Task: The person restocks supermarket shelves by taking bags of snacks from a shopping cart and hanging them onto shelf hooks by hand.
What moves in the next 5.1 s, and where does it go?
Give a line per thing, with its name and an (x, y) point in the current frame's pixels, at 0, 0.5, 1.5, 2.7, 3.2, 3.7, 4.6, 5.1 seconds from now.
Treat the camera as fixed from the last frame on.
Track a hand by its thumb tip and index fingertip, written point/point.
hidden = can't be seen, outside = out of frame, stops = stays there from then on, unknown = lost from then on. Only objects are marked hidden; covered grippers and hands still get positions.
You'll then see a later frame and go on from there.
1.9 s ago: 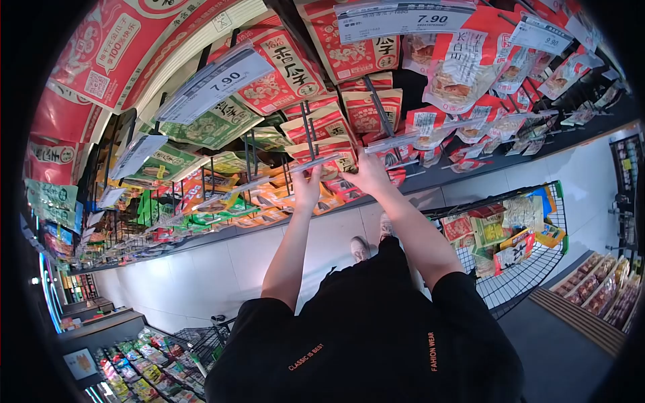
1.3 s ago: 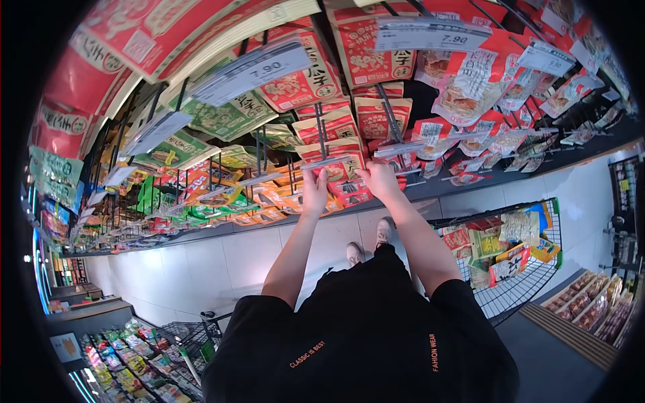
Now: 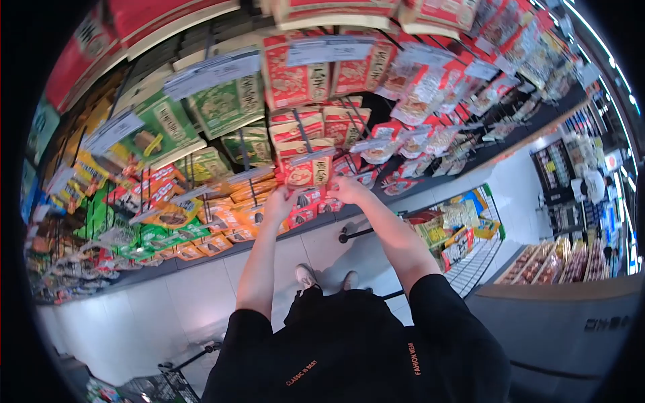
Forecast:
red and tan sunflower seed bag: (405, 239) (405, 239) (405, 239) (409, 257) (439, 257) (473, 256) (451, 270) (419, 263)
wire shopping cart with green trim: (453, 240) (450, 244) (446, 260) (442, 264) (453, 256) stops
left hand: (297, 193)/(287, 198) (337, 273)/(330, 276) (442, 298)/(429, 288) (427, 273)/(419, 270) (443, 282)/(440, 257) (478, 262)/(474, 255) (467, 248)/(465, 248) (424, 241)/(421, 237)
right hand: (328, 194)/(333, 184) (433, 283)/(434, 288) (449, 300)/(449, 302) (409, 268)/(407, 267) (461, 258)/(458, 262) (487, 265)/(490, 271) (496, 290)/(481, 274) (440, 288)/(437, 272)

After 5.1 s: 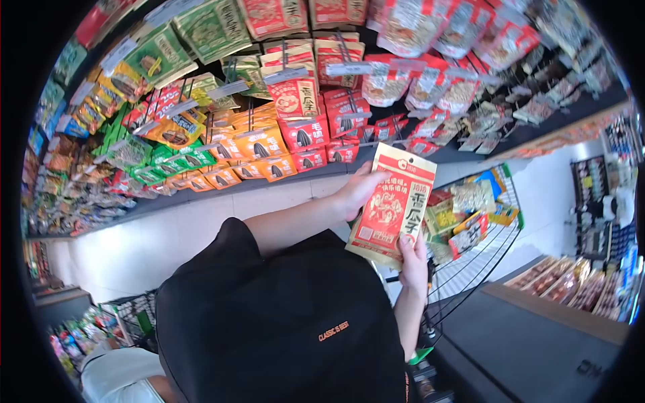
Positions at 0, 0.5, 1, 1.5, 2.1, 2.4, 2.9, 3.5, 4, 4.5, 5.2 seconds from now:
red and tan sunflower seed bag: (392, 207) (315, 137) (270, 65) (280, 21) (281, 15) (280, 16) (279, 18) (272, 13) stops
red and tan sunflower seed bag: hidden hidden hidden hidden hidden hidden hidden hidden (446, 196) (499, 200) (346, 83)
left hand: (388, 171)/(390, 169) (291, 105)/(302, 105) (234, 51)/(230, 37) (226, 15)/outside (238, 6)/outside (240, 4)/outside (240, 5)/outside (358, 174)/(360, 175) (400, 200)/(398, 200) (415, 195)/(423, 183) (325, 99)/(321, 77)
right hand: (402, 237)/(406, 218) (335, 175)/(337, 162) (284, 94)/(311, 75) (304, 49)/(317, 35) (299, 28)/(305, 23) (294, 20)/(300, 16) (294, 10)/(308, 10) (463, 206)/(456, 206) (441, 197)/(436, 206) (485, 192)/(477, 202) (391, 77)/(404, 60)

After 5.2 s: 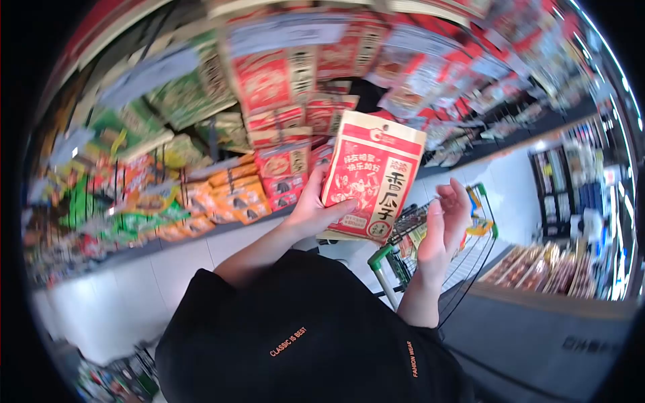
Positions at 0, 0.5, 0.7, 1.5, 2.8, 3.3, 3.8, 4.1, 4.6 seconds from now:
red and tan sunflower seed bag: (371, 179) (302, 167) (294, 170) (333, 180) (346, 155) (340, 147) stops
left hand: (354, 202)/(339, 165) (242, 178)/(242, 150) (233, 174)/(236, 149) (299, 216)/(279, 161) (330, 142)/(336, 139) (328, 134)/(328, 136) (328, 128)/(324, 128) (326, 127)/(323, 128) (328, 157)/(320, 138)
right hand: (438, 206)/(447, 183) (339, 194)/(321, 170) (324, 191)/(311, 167) (334, 213)/(354, 184) (366, 151)/(364, 147) (358, 141)/(355, 139) (357, 131)/(355, 130) (363, 124)/(359, 126) (365, 121)/(361, 118)

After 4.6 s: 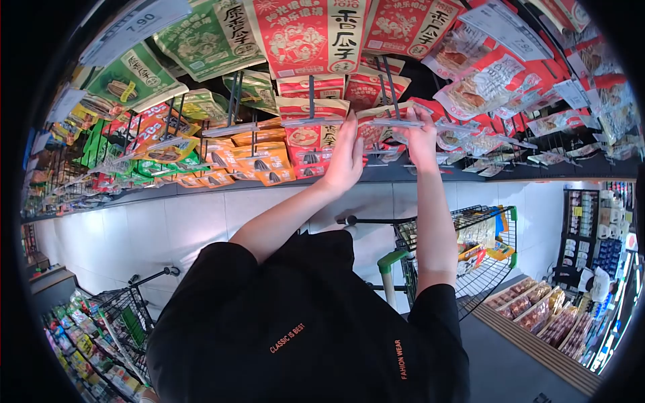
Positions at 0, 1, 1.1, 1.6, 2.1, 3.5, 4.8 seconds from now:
red and tan sunflower seed bag: hidden (422, 248) (422, 248) (422, 248) (422, 246) (484, 342) (469, 311)
wire shopping cart with green trim: (469, 252) (469, 252) (469, 252) (458, 269) (445, 259) (467, 246) (467, 246)
left hand: (361, 141)/(356, 117) (385, 243)/(380, 243) (397, 261)/(393, 259) (433, 294)/(429, 290) (437, 285)/(433, 281) (475, 324)/(480, 312) (467, 317)/(457, 309)
right hand: (413, 110)/(409, 105) (441, 313)/(438, 312) (440, 319)/(438, 319) (453, 285)/(448, 287) (417, 250)/(416, 249) (509, 333)/(508, 330) (437, 299)/(454, 276)

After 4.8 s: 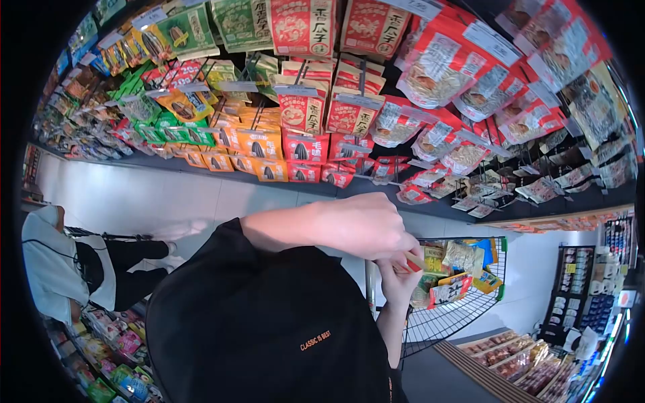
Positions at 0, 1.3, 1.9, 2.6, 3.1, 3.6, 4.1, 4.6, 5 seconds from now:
red and tan sunflower seed bag: (406, 262) (348, 90) (394, 42) (392, 26) (390, 30) (393, 43) (393, 32) (378, 41) (378, 41)
left hand: (399, 258)/(386, 242) (321, 63)/(332, 69) (365, 12)/(368, 15) outside outside (357, 7)/(361, 7) (368, 7)/outside (359, 50)/(347, 25) (384, 212)/(388, 209)
right hand: (377, 257)/(399, 237) (371, 75)/(370, 74) (422, 32)/(423, 31) (415, 12)/(413, 10) (414, 14)/(411, 13) (411, 17)/(415, 12) (403, 16)/(412, 12) (401, 52)/(410, 42) (427, 184)/(433, 175)

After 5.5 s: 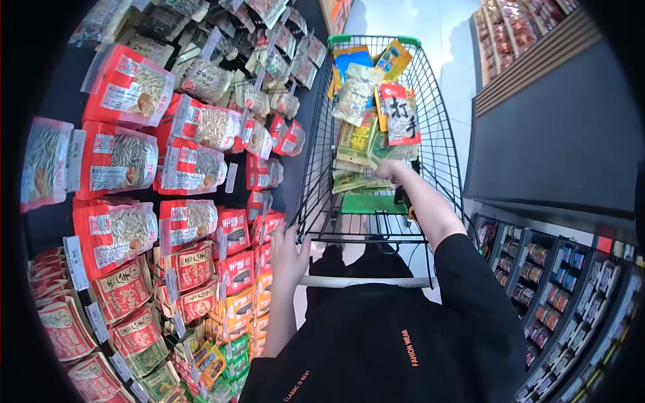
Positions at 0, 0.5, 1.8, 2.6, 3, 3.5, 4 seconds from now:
green and yellow snack bag: (357, 139) (356, 138) (331, 164) (336, 168) (333, 168) (335, 164) hidden
red and tan sunflower seed bag: hidden hidden (360, 128) (363, 132) (361, 135) (364, 161) (329, 153)
left hand: (307, 240)/(296, 228) (359, 188)/(352, 183) (335, 185)/(333, 189) (336, 190)/(335, 194) (336, 188)/(333, 193) (342, 170)/(343, 183) (323, 167)/(318, 153)
right hand: (375, 176)/(381, 174) (358, 148)/(361, 153) (356, 136)/(351, 143) (360, 138)/(358, 142) (374, 146)/(375, 150) (377, 161)/(380, 167) (377, 193)/(379, 194)

